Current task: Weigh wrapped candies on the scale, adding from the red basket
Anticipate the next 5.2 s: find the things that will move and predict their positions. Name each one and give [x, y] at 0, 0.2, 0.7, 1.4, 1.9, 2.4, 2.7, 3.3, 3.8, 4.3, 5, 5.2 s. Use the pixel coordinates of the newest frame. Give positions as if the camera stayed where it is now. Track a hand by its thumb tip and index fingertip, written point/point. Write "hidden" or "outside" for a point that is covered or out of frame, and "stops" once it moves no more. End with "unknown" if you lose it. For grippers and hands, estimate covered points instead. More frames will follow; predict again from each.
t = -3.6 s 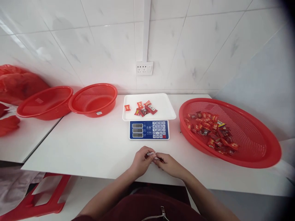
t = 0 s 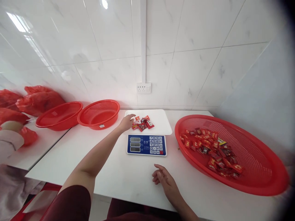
left hand: [132, 118]/[136, 116] [134, 123]/[137, 120] [146, 176]/[150, 176] [145, 184]/[151, 186] [142, 179]/[149, 180] [137, 148]/[139, 147] [134, 123]/[135, 122] [139, 122]/[137, 121] [134, 124]/[137, 122] [136, 122]/[136, 119] [140, 124]/[140, 117] [144, 123]/[145, 116]
right hand: [159, 171]/[153, 166] [159, 171]/[153, 166] [153, 175]/[148, 171] [149, 171]/[147, 168] [149, 173]/[147, 171] [151, 177]/[146, 176] stops

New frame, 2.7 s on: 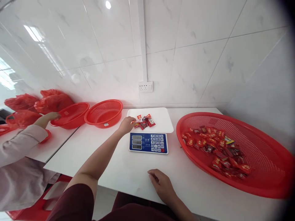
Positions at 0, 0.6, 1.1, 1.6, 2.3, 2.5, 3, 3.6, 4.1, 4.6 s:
dark red candy packet: [143, 125] [143, 125] [143, 125] [143, 125] [143, 125] [143, 125] [147, 125] [152, 125] stops
left hand: [135, 122]/[136, 121] [140, 121]/[139, 120] [136, 123]/[139, 121] [137, 121]/[138, 118] [142, 123]/[142, 116] [145, 121]/[146, 115] [151, 122]/[153, 117] [154, 128]/[154, 120] [137, 129]/[137, 122] [139, 124]/[140, 119]

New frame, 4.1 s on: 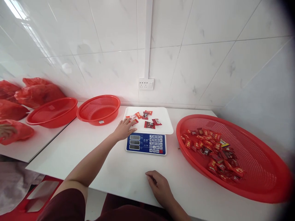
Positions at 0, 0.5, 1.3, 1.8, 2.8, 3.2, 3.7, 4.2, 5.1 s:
red and gold wrapped candy: hidden hidden [135, 124] [142, 125] stops
left hand: [136, 128]/[136, 121] [138, 123]/[139, 118] [136, 126]/[136, 122] [136, 120]/[137, 118] [133, 135]/[134, 135] [134, 121]/[142, 115] [126, 109]/[129, 108] [139, 115]/[139, 112] [146, 119]/[146, 113]

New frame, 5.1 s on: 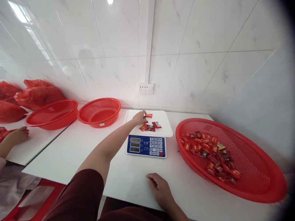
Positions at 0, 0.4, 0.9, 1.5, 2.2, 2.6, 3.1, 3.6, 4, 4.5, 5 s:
red and gold wrapped candy: [142, 128] [142, 128] hidden hidden [138, 125] [120, 123] [99, 120] [99, 120] [99, 120] hidden hidden
dark red candy packet: [150, 128] [150, 128] [146, 128] [140, 127] [134, 127] hidden hidden hidden hidden hidden hidden
red packet with white label: [157, 125] [157, 125] [157, 125] [157, 125] [157, 125] [157, 125] [157, 126] [148, 125] [133, 119] [113, 112] [113, 112]
dark brown wrapped candy: [145, 117] [112, 106] [108, 115] stops
left hand: [146, 122]/[146, 116] [114, 107]/[112, 102] [156, 129]/[153, 123] [141, 125]/[144, 124] [136, 127]/[137, 124] [121, 105]/[118, 103] [162, 125]/[156, 119] [151, 122]/[148, 121] [146, 120]/[144, 119] [129, 120]/[128, 114] [157, 175]/[162, 177]
right hand: [149, 179]/[146, 179] [149, 179]/[145, 179] [150, 179]/[146, 178] [150, 179]/[146, 179] [149, 178]/[145, 178] [149, 178]/[145, 178] [150, 179]/[146, 179] [148, 181]/[146, 179] [148, 182]/[146, 179] [155, 178]/[150, 176] [208, 146]/[211, 142]

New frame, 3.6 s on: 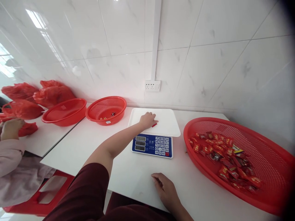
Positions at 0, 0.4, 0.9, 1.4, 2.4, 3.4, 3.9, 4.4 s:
red packet with white label: [154, 123] [139, 118] [119, 110] stops
handful of red wrapped candies: hidden hidden hidden hidden hidden hidden [219, 141] [195, 125]
left hand: [158, 121]/[154, 119] [152, 119]/[150, 118] [135, 119]/[133, 112] [163, 175]/[168, 177] [162, 171]/[167, 174] stops
right hand: [153, 181]/[151, 178] [153, 181]/[151, 178] [160, 179]/[156, 176] [221, 148]/[225, 145] [212, 154]/[207, 147] [200, 156]/[200, 152] [211, 142]/[213, 139] [185, 119]/[186, 123]

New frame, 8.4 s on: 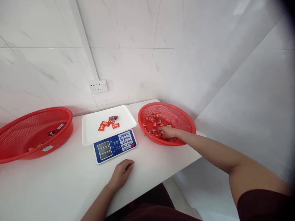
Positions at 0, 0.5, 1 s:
right hand: [163, 137]/[160, 135] [160, 121]/[162, 119] unknown

